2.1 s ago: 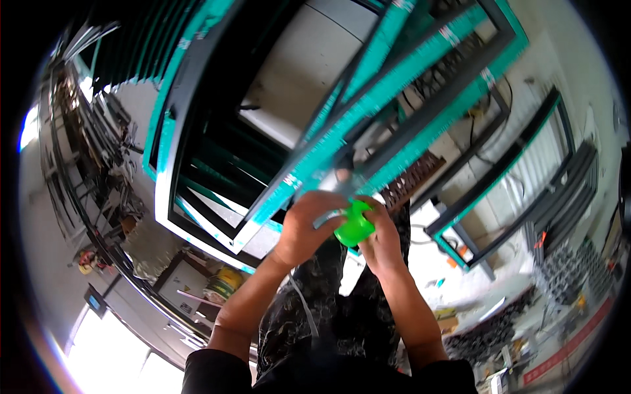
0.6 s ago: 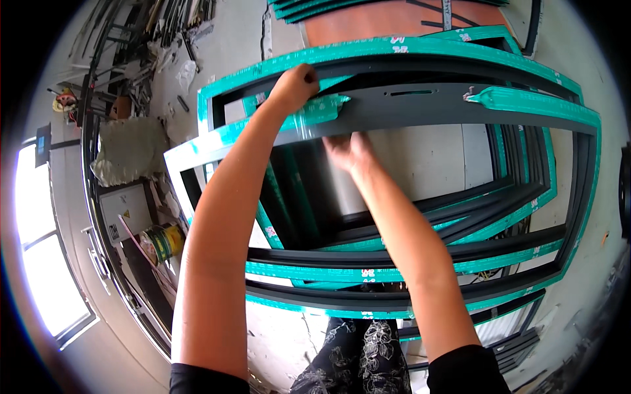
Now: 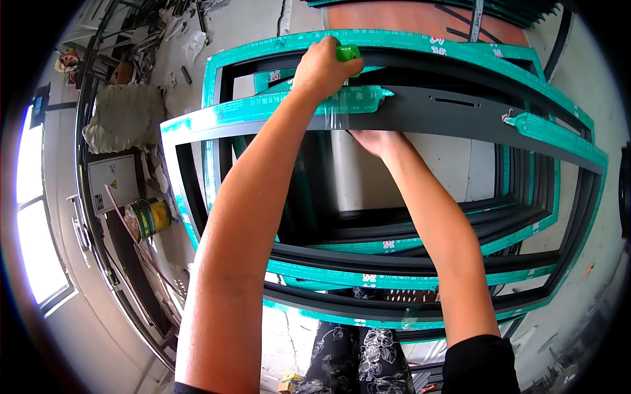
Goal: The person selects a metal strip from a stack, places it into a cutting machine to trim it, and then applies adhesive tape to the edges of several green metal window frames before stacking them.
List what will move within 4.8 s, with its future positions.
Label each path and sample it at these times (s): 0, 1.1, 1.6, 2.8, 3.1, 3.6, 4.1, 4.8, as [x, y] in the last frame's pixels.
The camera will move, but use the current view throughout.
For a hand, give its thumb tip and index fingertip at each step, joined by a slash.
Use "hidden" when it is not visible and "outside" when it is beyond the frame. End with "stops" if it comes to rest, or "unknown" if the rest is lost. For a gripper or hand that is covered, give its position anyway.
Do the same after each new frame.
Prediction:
green roll of clear tape: [346, 53] [341, 64] [338, 155] [367, 156] [334, 179] [348, 115] [360, 61] [342, 108]
left hand: [362, 64]/[335, 50] [341, 95]/[330, 91] [343, 97]/[338, 89] [321, 174]/[331, 160] [352, 68]/[350, 66] [362, 82]/[347, 77] [364, 79]/[356, 46] [356, 137]/[345, 88]
right hand: [371, 91]/[356, 90] [321, 37]/[329, 49] [334, 135]/[360, 128] [378, 133]/[378, 133] [334, 161]/[336, 162] [363, 100]/[370, 94] [382, 72]/[362, 63] [390, 97]/[336, 96]

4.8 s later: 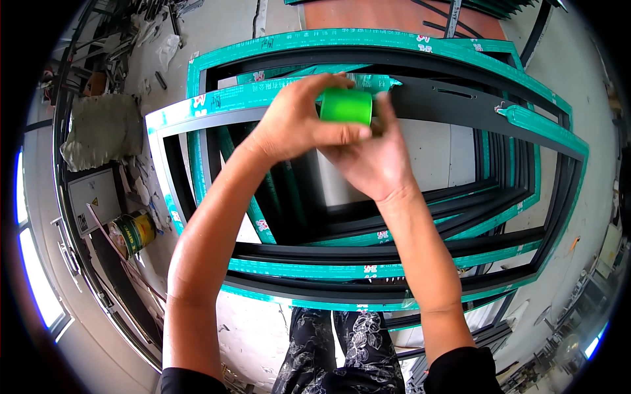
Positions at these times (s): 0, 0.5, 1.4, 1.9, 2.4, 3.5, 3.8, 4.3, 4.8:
green roll of clear tape: [346, 107] [350, 120] [339, 105] [356, 184] [314, 343] hidden hidden hidden [412, 286]
dark window frame with peeled green film: [367, 195] [367, 195] [367, 195] [367, 195] [367, 195] [362, 189] [369, 187] [390, 204] [391, 214]
left hand: [364, 136]/[346, 87] [356, 75]/[341, 65] [355, 112]/[334, 82] [340, 164]/[327, 145] [344, 122]/[346, 135] [284, 226]/[283, 218] [348, 121]/[348, 80] [345, 95]/[347, 53] [255, 149]/[255, 76]
right hand: [390, 96]/[339, 96] [363, 101]/[348, 101] [368, 127]/[348, 130] [351, 170]/[344, 169] [313, 359]/[285, 331] [396, 277]/[406, 275] [408, 295]/[413, 291] [436, 293]/[423, 281] [421, 330]/[413, 318]

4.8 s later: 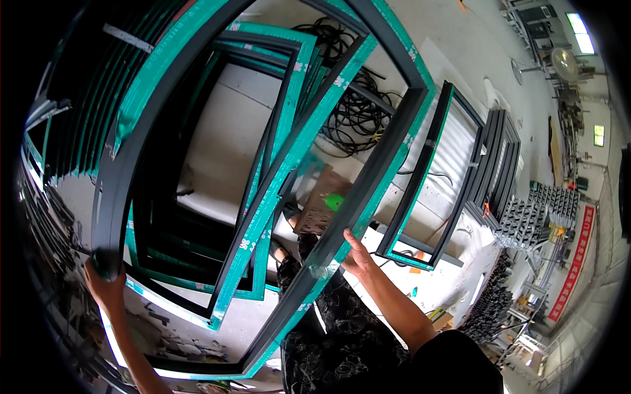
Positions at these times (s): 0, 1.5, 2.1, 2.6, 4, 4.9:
dark window frame with peeled green film: [256, 187] [450, 348] [445, 356] [461, 356] [501, 234] [481, 148]
left hand: [116, 269]/[92, 254] outside/[506, 386] [500, 375]/[492, 363] [515, 372]/[501, 363] [537, 288]/[521, 288] [507, 199]/[497, 200]

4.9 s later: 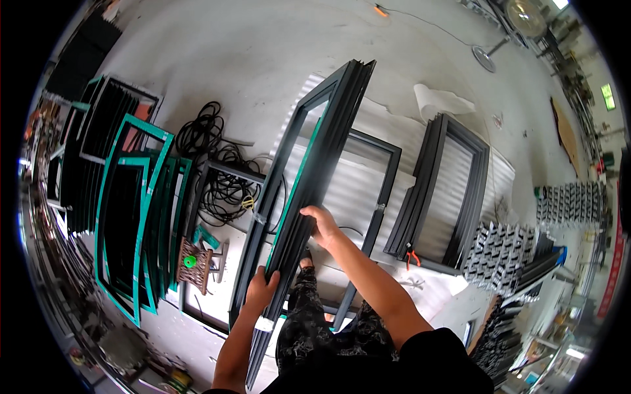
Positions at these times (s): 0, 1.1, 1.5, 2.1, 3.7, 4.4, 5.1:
dark window frame with peeled green film: [296, 202] [348, 212] [341, 228] [279, 256] stops
left hand: [276, 273]/[265, 273] [380, 259]/[369, 258] [369, 262]/[360, 260] [403, 365]/[404, 366] outside unknown
right hand: [303, 211]/[299, 205] [398, 210]/[392, 219] [404, 252]/[403, 251] [423, 278]/[423, 273] [344, 361]/[346, 358] [246, 368]/[248, 366] [218, 366]/[220, 363]

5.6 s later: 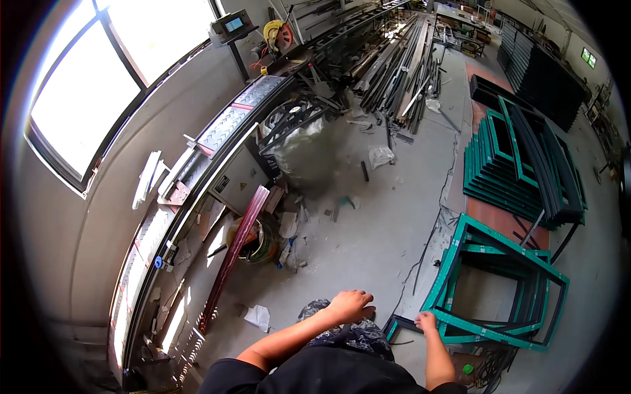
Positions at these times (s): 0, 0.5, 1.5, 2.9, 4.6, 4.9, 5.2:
long green window frame: [498, 281] [498, 281] [498, 290] [480, 269] [478, 280] [478, 291] [482, 287]
green window frame: [491, 288] [491, 288] [491, 288] [478, 293] [489, 286] stops
left hand: [373, 309]/[368, 302] [359, 236]/[355, 234] [439, 231]/[434, 232] [447, 213]/[439, 210] [454, 195]/[448, 192] [490, 208]/[487, 200] [518, 218]/[519, 209]
right hand: [418, 313]/[417, 314] [403, 290]/[401, 292] [432, 296]/[438, 302] [442, 305]/[453, 305] [456, 295]/[460, 294] [451, 287]/[460, 287] [464, 274]/[473, 276]

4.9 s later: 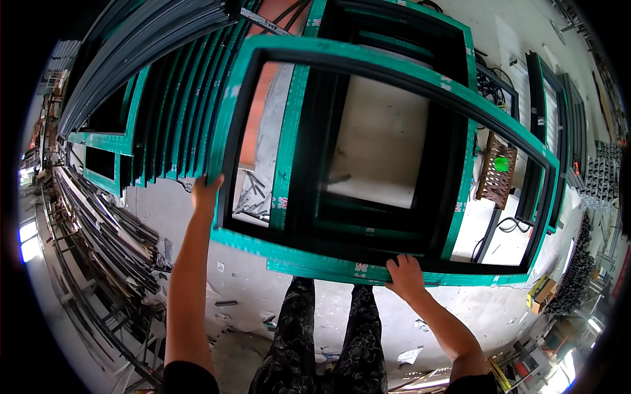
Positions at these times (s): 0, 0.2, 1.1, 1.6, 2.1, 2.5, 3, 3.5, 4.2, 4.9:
long green window frame: [385, 167] [369, 147] [382, 132] [412, 157] [419, 171] [406, 184] [413, 187] [400, 155] [387, 173] [370, 176]
green window frame: [375, 138] [375, 138] [375, 138] [375, 138] [375, 138] [365, 157] [381, 172] [376, 141] [375, 168] [375, 168]
left hand: [221, 177]/[209, 180] [236, 95]/[216, 88] [333, 216]/[334, 220] [329, 194]/[330, 201] [261, 181]/[243, 182] [255, 209]/[271, 216] [268, 221]/[278, 221] [277, 243]/[277, 245] [278, 259]/[282, 255] [293, 284]/[283, 282]
right hand: [386, 282]/[389, 265] [367, 261]/[372, 242] [369, 263]/[387, 242] [411, 318]/[421, 309] [384, 317]/[397, 310] [372, 320]/[387, 312] [367, 323]/[383, 314] [350, 317]/[368, 310] [291, 272]/[310, 262] [377, 314]/[384, 296]

